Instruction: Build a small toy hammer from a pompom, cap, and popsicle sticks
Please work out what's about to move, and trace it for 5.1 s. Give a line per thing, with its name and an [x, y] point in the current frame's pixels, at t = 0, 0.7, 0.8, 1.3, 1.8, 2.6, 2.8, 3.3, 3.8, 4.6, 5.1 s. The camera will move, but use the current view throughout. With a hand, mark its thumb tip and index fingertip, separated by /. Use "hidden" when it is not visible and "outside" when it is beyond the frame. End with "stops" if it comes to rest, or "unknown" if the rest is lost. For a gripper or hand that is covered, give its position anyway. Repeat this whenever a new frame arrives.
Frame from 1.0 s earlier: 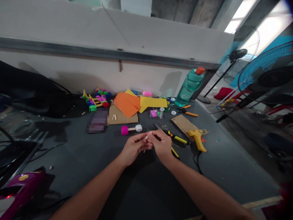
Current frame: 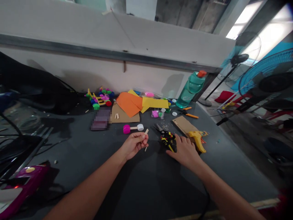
yellow and black snips: [170, 141] [167, 145] [167, 146] [167, 150] [168, 153] [168, 154] [168, 153] [165, 155] [164, 155] [162, 156] [163, 152]
short wooden popsicle stick pieces: [146, 133] [147, 136] [147, 137] [146, 141] [147, 143] [147, 144] [147, 143] [147, 146] [146, 146] [149, 144] [146, 143]
left hand: [147, 136]/[147, 139] [147, 139]/[146, 143] [147, 139]/[147, 143] [147, 142]/[146, 147] [147, 144]/[146, 149] [147, 145]/[146, 151] [147, 145]/[146, 150] [150, 151]/[149, 154] [148, 152]/[149, 152] [150, 146]/[150, 150] [149, 144]/[148, 149]
right hand: [169, 151]/[175, 136] [173, 157]/[169, 143] [174, 158]/[169, 143] [175, 161]/[167, 146] [176, 164]/[170, 152] [177, 166]/[170, 154] [176, 165]/[169, 152] [173, 167]/[167, 152] [169, 167]/[166, 153] [169, 166]/[167, 156] [168, 164]/[167, 151]

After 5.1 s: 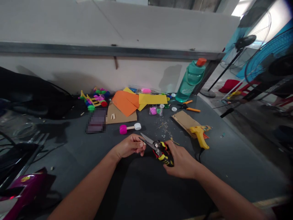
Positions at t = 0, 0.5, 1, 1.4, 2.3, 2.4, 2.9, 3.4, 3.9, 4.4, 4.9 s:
yellow and black snips: [161, 152] [161, 154] [161, 153] [161, 151] [160, 150] [160, 150] [160, 150] [160, 150] [162, 151] [166, 144] [160, 150]
short wooden popsicle stick pieces: [141, 144] [142, 145] [143, 145] [144, 144] [144, 137] stops
left hand: [144, 145]/[145, 150] [142, 148]/[145, 146] [145, 147]/[147, 147] [145, 143]/[146, 145] [145, 138]/[145, 139] [145, 138]/[146, 139] [145, 138]/[146, 139] [146, 138]/[146, 140] [147, 138]/[147, 141] [144, 136]/[145, 139] [145, 137]/[144, 140]

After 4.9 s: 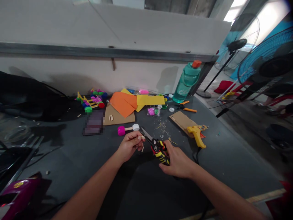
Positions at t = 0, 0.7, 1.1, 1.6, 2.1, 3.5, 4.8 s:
yellow and black snips: [159, 150] [159, 150] [158, 148] [158, 149] [159, 150] [166, 134] [164, 137]
short wooden popsicle stick pieces: [142, 138] [143, 138] [141, 134] [141, 135] [141, 136] [139, 132] [140, 132]
left hand: [143, 138]/[143, 141] [143, 138]/[144, 141] [141, 134]/[143, 136] [142, 135]/[143, 137] [143, 136]/[143, 140] [139, 133]/[141, 137] [140, 136]/[142, 141]
right hand: [161, 164]/[162, 149] [163, 162]/[164, 153] [160, 161]/[161, 148] [160, 162]/[160, 146] [162, 163]/[162, 149] [166, 142]/[171, 130] [139, 132]/[140, 134]

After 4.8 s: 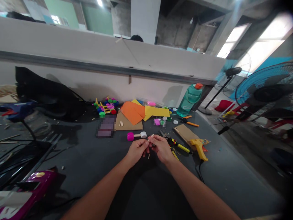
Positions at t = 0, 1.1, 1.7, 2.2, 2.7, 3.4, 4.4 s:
yellow and black snips: [172, 144] [172, 144] [172, 144] [172, 144] [172, 144] [171, 142] [161, 158]
short wooden popsicle stick pieces: [150, 138] [150, 139] [150, 140] [148, 138] [148, 139] [144, 137] [146, 141]
left hand: [150, 141]/[151, 147] [150, 141]/[148, 148] [151, 142]/[149, 149] [147, 138]/[150, 136] [150, 140]/[150, 141] [144, 138]/[144, 143] [148, 142]/[145, 146]
right hand: [150, 138]/[150, 140] [151, 138]/[149, 138] [151, 137]/[150, 138] [149, 139]/[148, 140] [158, 130]/[158, 128] [173, 152]/[172, 140] [164, 169]/[161, 155]

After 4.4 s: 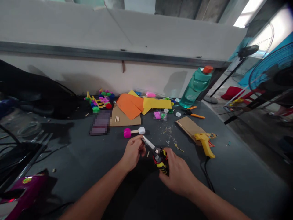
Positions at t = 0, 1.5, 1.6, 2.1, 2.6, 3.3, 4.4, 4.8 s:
yellow and black snips: [160, 158] [160, 158] [160, 159] [164, 153] [164, 155] [162, 159] stops
left hand: [145, 141]/[141, 146] [147, 141]/[142, 147] [147, 141]/[142, 147] [146, 136]/[144, 144] [148, 139]/[146, 141] [148, 142]/[147, 144] [148, 142]/[147, 143] [150, 144]/[147, 147]
right hand: [164, 170]/[161, 154] [163, 169]/[162, 156] [164, 168]/[162, 157] [164, 162]/[165, 152] [165, 164]/[165, 153] [165, 171]/[163, 158] [162, 168]/[162, 156] [164, 171]/[164, 160]

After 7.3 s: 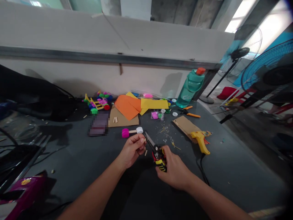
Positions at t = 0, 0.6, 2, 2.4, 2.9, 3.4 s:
yellow and black snips: [159, 156] [159, 157] [172, 144] stops
left hand: [146, 139]/[143, 142] [147, 141]/[144, 145] [141, 137]/[141, 141] [142, 137]/[140, 142] [142, 138]/[141, 143] [139, 134]/[140, 138]
right hand: [159, 167]/[160, 156] [161, 168]/[161, 159] [148, 135]/[148, 138] [143, 140]/[142, 137] [143, 140]/[143, 138] [149, 134]/[149, 135]

